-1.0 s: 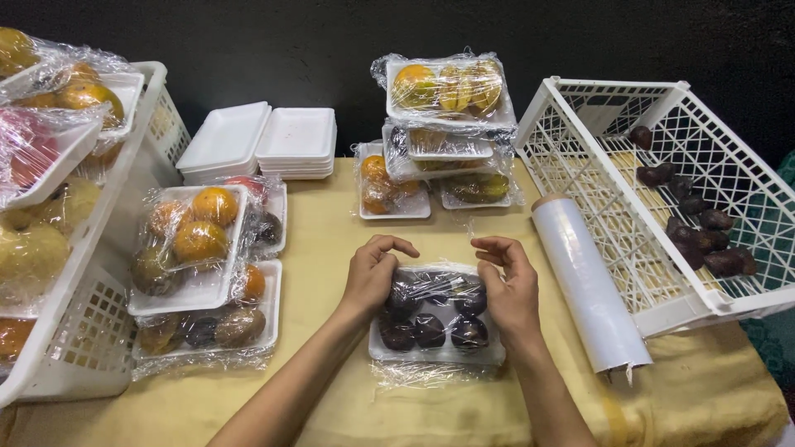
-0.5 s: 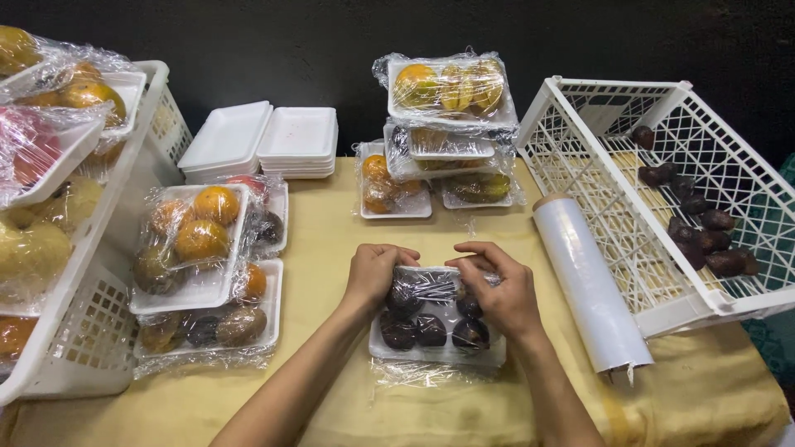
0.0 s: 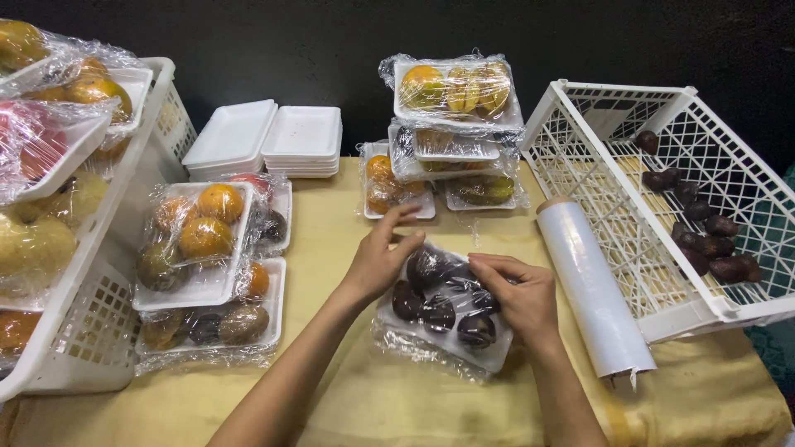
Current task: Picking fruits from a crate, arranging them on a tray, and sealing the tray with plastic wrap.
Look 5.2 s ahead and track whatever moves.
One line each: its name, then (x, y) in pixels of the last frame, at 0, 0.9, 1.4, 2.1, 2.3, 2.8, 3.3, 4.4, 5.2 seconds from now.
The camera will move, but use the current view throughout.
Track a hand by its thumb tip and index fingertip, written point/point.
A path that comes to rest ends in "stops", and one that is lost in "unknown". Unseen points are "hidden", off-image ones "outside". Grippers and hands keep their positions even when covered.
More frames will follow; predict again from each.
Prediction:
wrapped tray of dark purple fruits: (445, 305) (444, 312) (451, 316) (448, 314) (445, 313) (452, 300) (431, 264) (333, 236) (259, 218)
left hand: (425, 238)/(423, 211) (447, 281)/(440, 270) (424, 282)/(422, 267) (411, 256)/(420, 260) (407, 249)/(413, 261) (385, 230)/(405, 236) (398, 243)/(408, 250) (274, 262)/(273, 250) (198, 305)/(120, 280)
right hand: (470, 265)/(472, 260) (503, 259)/(517, 222) (493, 256)/(488, 263) (495, 262)/(483, 242) (484, 258)/(470, 253) (494, 254)/(486, 251) (481, 255)/(483, 235) (390, 245)/(389, 225) (318, 217)/(317, 198)

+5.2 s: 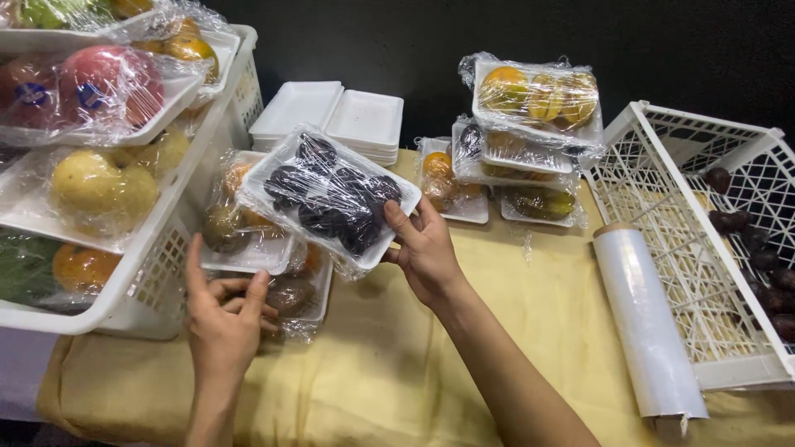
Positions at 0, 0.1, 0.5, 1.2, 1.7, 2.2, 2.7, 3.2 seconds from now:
wrapped tray of dark purple fruits: (330, 197) (332, 194) (338, 201) (351, 199) (349, 180) (277, 181) (272, 195) (259, 190)
wrapped tray of oranges and brownish fruit: (251, 216) (251, 216) (253, 214) (252, 206) (258, 218) (256, 232) (272, 248) (269, 243)
left hand: (259, 273)/(192, 237) (260, 271)/(195, 235) (252, 258)/(209, 226) (254, 250)/(210, 224) (264, 268)/(214, 243) (266, 268)/(220, 243) (283, 274)/(238, 253) (283, 270)/(237, 248)
right hand: (389, 206)/(386, 187) (390, 205)/(388, 187) (395, 203)/(391, 190) (409, 203)/(406, 189) (411, 188)/(407, 177) (343, 173)/(344, 160) (325, 171)/(335, 146) (311, 166)/(333, 142)

